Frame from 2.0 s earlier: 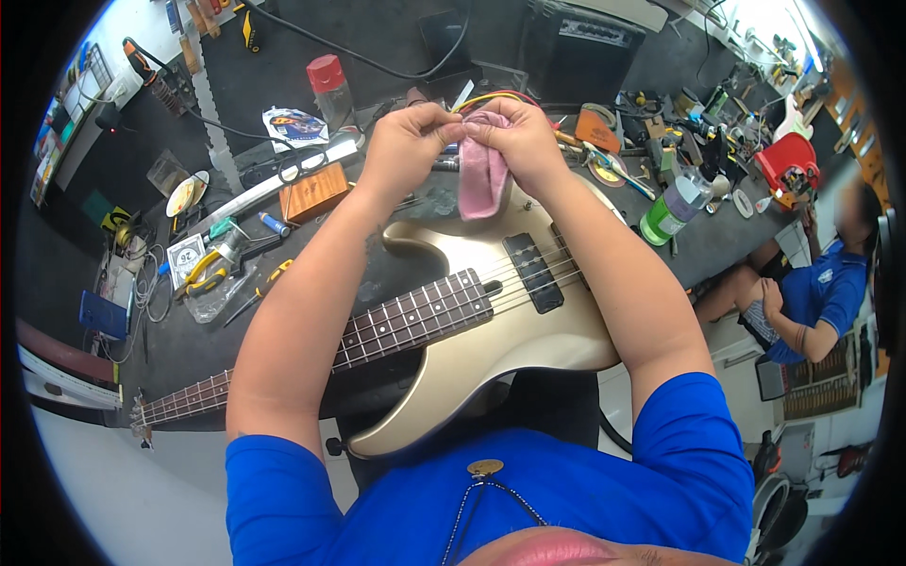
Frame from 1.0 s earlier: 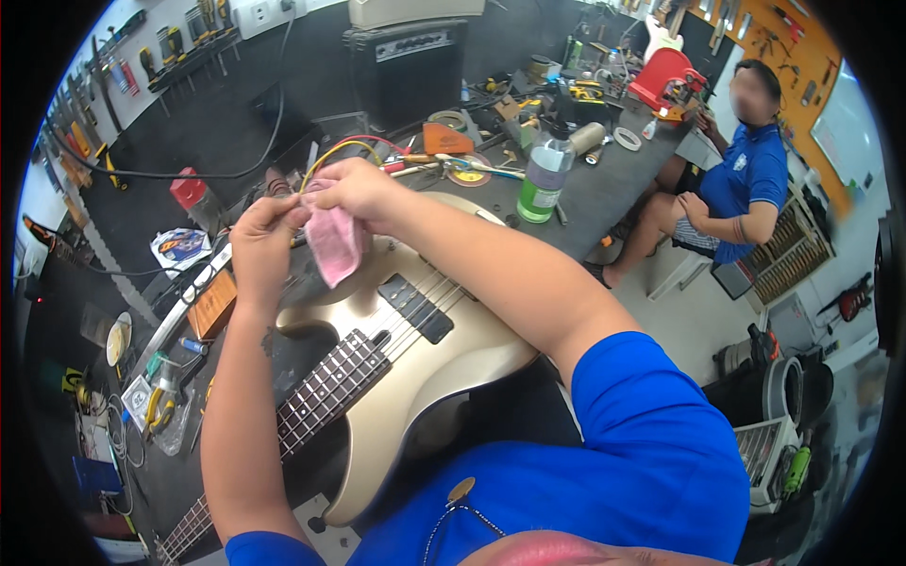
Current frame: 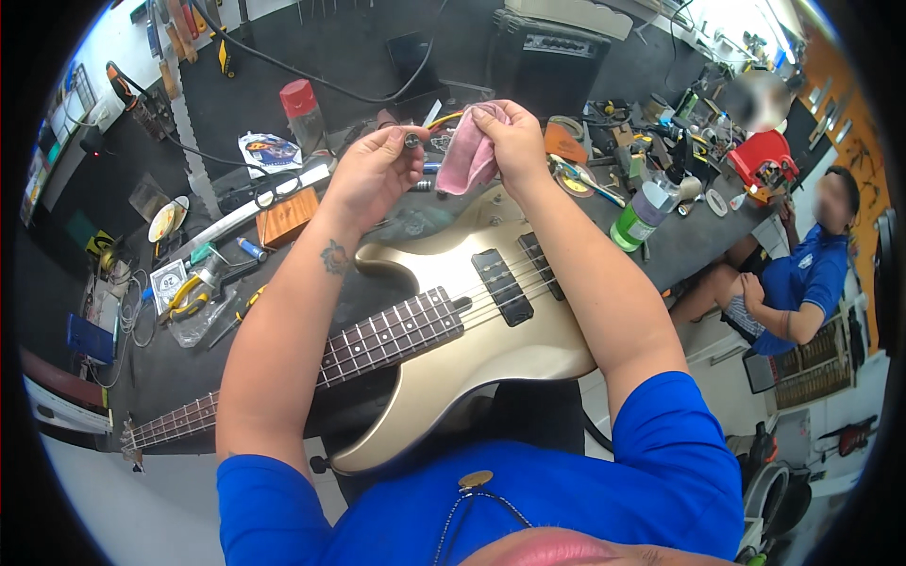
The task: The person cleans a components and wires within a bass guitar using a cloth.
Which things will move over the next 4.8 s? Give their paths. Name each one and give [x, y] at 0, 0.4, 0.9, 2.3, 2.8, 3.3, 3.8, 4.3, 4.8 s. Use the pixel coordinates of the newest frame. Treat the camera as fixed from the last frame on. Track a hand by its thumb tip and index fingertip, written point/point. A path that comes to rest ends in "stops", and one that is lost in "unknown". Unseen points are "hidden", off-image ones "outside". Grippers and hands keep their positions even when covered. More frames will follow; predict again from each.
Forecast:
pink cloth: [467, 153] [473, 156] [475, 153] [462, 187] [456, 182] stops
small black control knob: [412, 141] hidden hidden [438, 150] [433, 147] [430, 143] stops
left hand: [402, 128]/[427, 135] [404, 190]/[412, 184] [398, 196]/[403, 193] [429, 159]/[433, 152] [428, 154]/[433, 155] [426, 149]/[431, 151] [420, 144]/[430, 138] [433, 152]/[432, 141] [430, 149]/[426, 137]
right hand: [477, 109]/[474, 107] [479, 113]/[479, 110] [477, 111]/[479, 109] [443, 157]/[445, 145] [440, 151]/[440, 141] [440, 143]/[439, 131] [442, 134]/[442, 125] [437, 136]/[435, 128] [443, 132]/[438, 122]

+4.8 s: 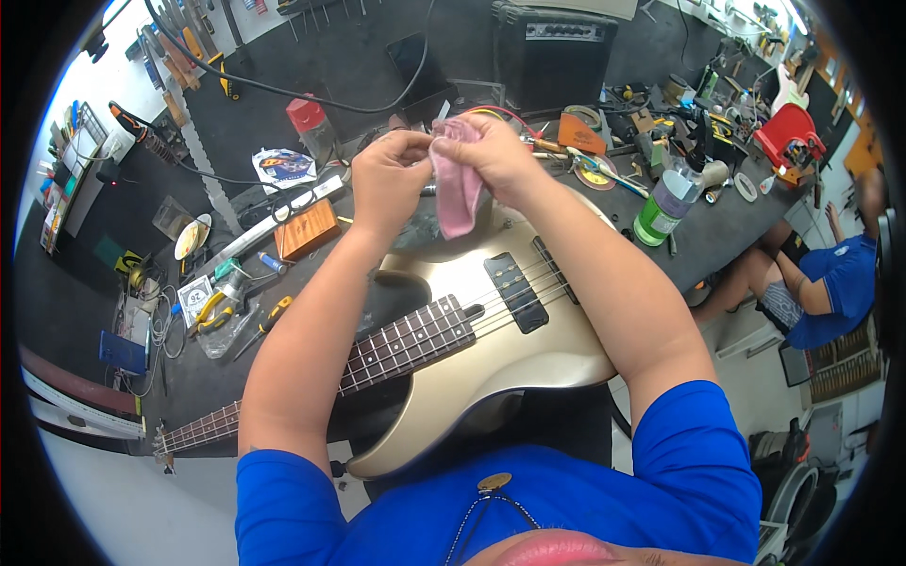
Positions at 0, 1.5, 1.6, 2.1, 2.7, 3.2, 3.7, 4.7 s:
pink cloth: [456, 184] [449, 167] [450, 167] [443, 160] [450, 171] [448, 180] stops
left hand: [433, 154]/[428, 142] [422, 138]/[436, 138] [425, 139]/[437, 134] [428, 143]/[430, 135] [431, 147]/[439, 136] [429, 152]/[435, 138] [428, 147]/[437, 133] [421, 141]/[423, 132]

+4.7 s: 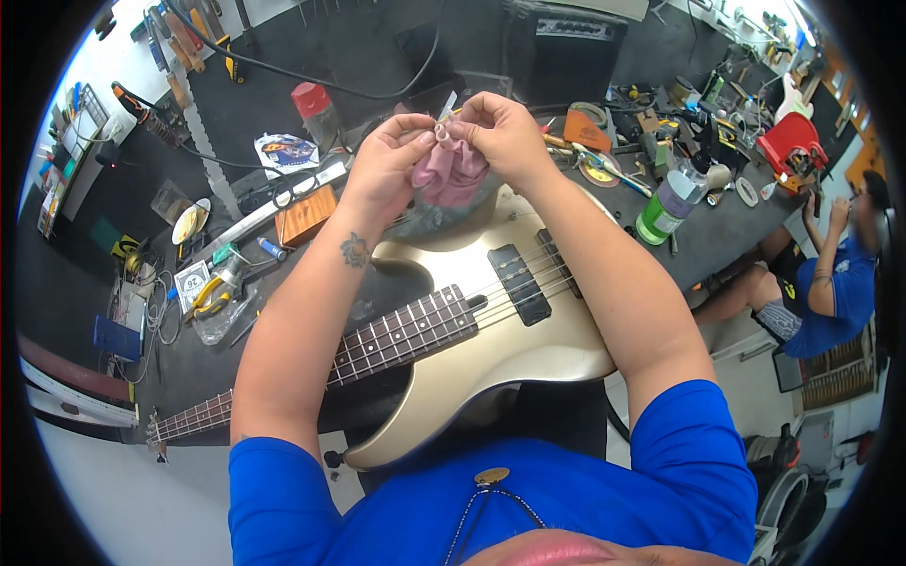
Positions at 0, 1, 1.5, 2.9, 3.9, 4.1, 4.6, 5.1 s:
pink cloth: [449, 170] [493, 147] [495, 148] [428, 193] stops
small black control knob: hidden [382, 218] [384, 216] [411, 172] [404, 172] stops
left hand: [430, 130]/[433, 121] [348, 218]/[356, 206] [377, 219]/[375, 208] [410, 176]/[418, 158] [395, 173]/[409, 156] [396, 174]/[407, 154] [394, 176]/[403, 153] [390, 176]/[396, 154]
right hand: [449, 128]/[460, 125] [517, 87]/[520, 96] [509, 95]/[514, 94] [417, 148]/[416, 156] [419, 153]/[418, 145] [421, 151]/[421, 146] [420, 163]/[417, 148] [412, 181]/[419, 163]

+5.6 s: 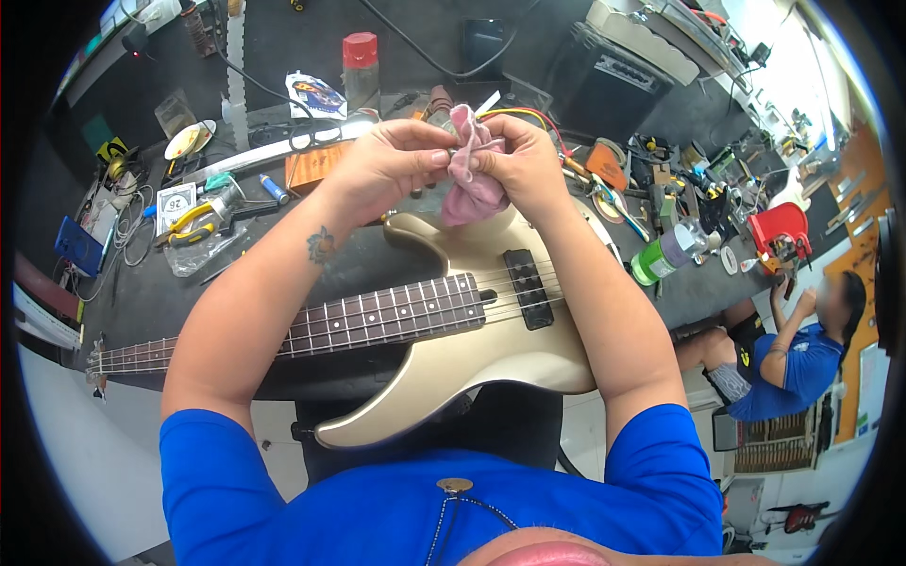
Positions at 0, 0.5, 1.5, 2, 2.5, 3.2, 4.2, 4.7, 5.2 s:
pink cloth: [471, 177] [468, 180] [468, 181] [507, 169] [524, 149] [465, 177] [461, 186] [458, 175] [452, 173]
small black control knob: [452, 154] [452, 152] [449, 151] [411, 169] [384, 182] hidden hidden hidden hidden
small black control knob: hidden hidden [417, 191] [417, 191] [417, 191] hidden [454, 144] stops
left hand: [441, 153]/[456, 137] [444, 153]/[461, 139] [440, 147]/[449, 138] [390, 144]/[400, 136] [381, 191]/[388, 183] [439, 147]/[445, 133] [434, 147]/[449, 129] [438, 141]/[442, 129] [440, 139]/[445, 125]
right hand: [459, 162]/[466, 142] [468, 147]/[465, 135] [452, 165]/[459, 140] [534, 102]/[521, 114] [572, 96]/[554, 97] [463, 139]/[461, 134] [474, 131]/[464, 128] [466, 158]/[460, 130] [457, 159]/[458, 126]

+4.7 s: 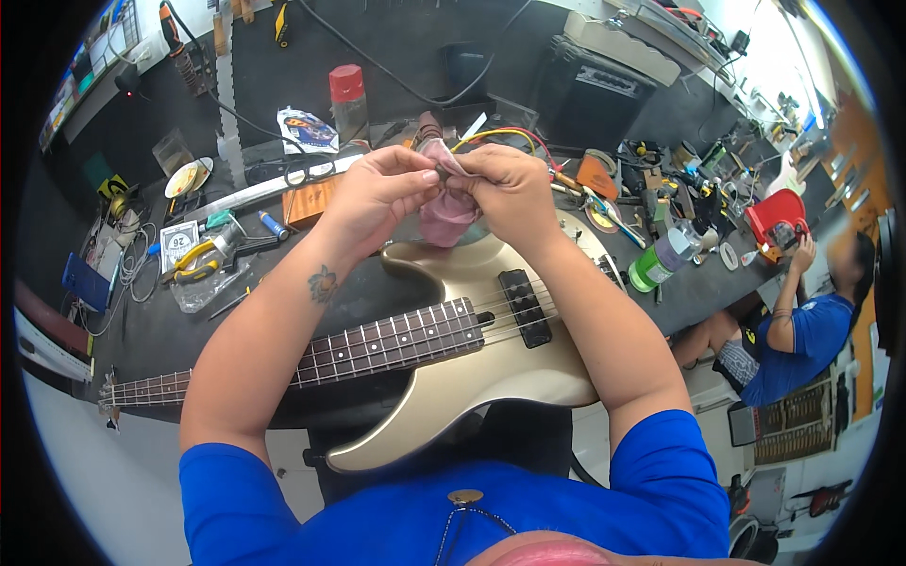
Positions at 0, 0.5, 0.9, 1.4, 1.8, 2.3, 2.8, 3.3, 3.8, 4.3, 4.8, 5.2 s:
pink cloth: [447, 202] [441, 200] [454, 208] [432, 208] [449, 222] [450, 216] [447, 213] [479, 177] [494, 163] [484, 171] [446, 204] [449, 175]
small black control knob: [442, 174] [439, 170] [444, 180] [424, 167] [437, 183] [447, 178] [440, 176] hidden hidden hidden hidden hidden
small black control knob: [425, 210] [425, 210] [425, 210] [425, 210] [425, 210] [425, 210] [425, 210] [425, 210] [427, 207] [437, 186] [439, 170] [444, 164]
left hand: [425, 171]/[428, 158] [427, 169]/[431, 154] [430, 177]/[435, 169] [412, 163]/[411, 154] [428, 181]/[426, 180] [436, 174]/[432, 161] [437, 178]/[437, 155] [352, 224]/[356, 215] [408, 217]/[419, 206] [424, 195]/[426, 185] [437, 172]/[435, 171] [440, 163]/[438, 165]
right hand: [454, 185]/[446, 157] [445, 186]/[444, 154] [455, 190]/[449, 166] [436, 190]/[432, 159] [447, 204]/[439, 178] [451, 189]/[445, 166] [449, 191]/[446, 170] [500, 136]/[499, 139] [517, 122]/[513, 129] [498, 133]/[492, 136] [446, 183]/[443, 168] [457, 177]/[450, 153]

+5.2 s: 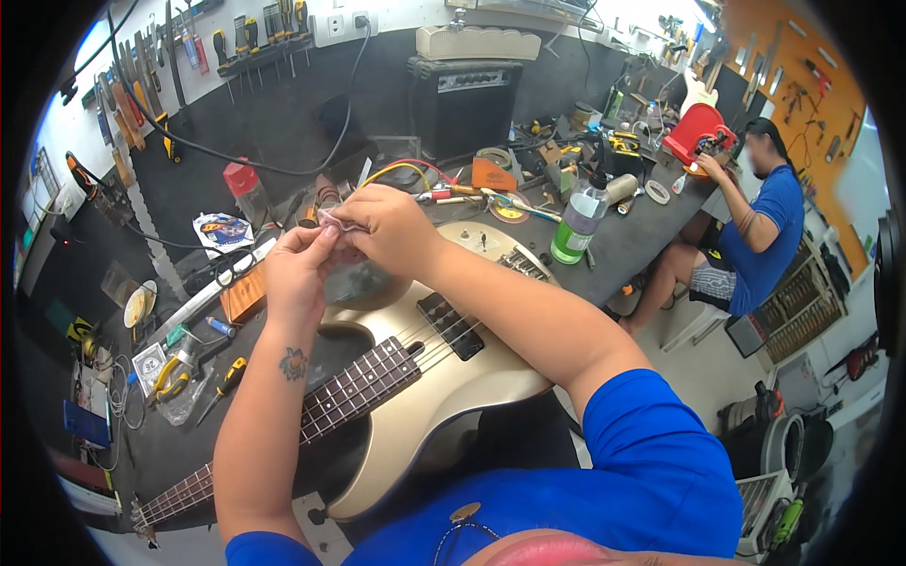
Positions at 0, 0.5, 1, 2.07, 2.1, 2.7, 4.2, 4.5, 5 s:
pink cloth: [340, 235] [351, 234] [353, 240] [364, 259] [366, 259] [359, 238] [359, 276] stops
left hand: [330, 227]/[329, 229] [332, 228]/[337, 226] [340, 230]/[344, 209] [341, 238]/[337, 211] [344, 240]/[342, 213] [327, 221]/[334, 209] [342, 241]/[333, 220] [350, 246]/[339, 227] [351, 244]/[340, 225]
right hand: [348, 234]/[334, 215] [352, 211]/[344, 197] [354, 219]/[347, 208] [356, 223]/[356, 207] [355, 222]/[356, 208] [364, 214]/[349, 202] [349, 215]/[340, 215] stops

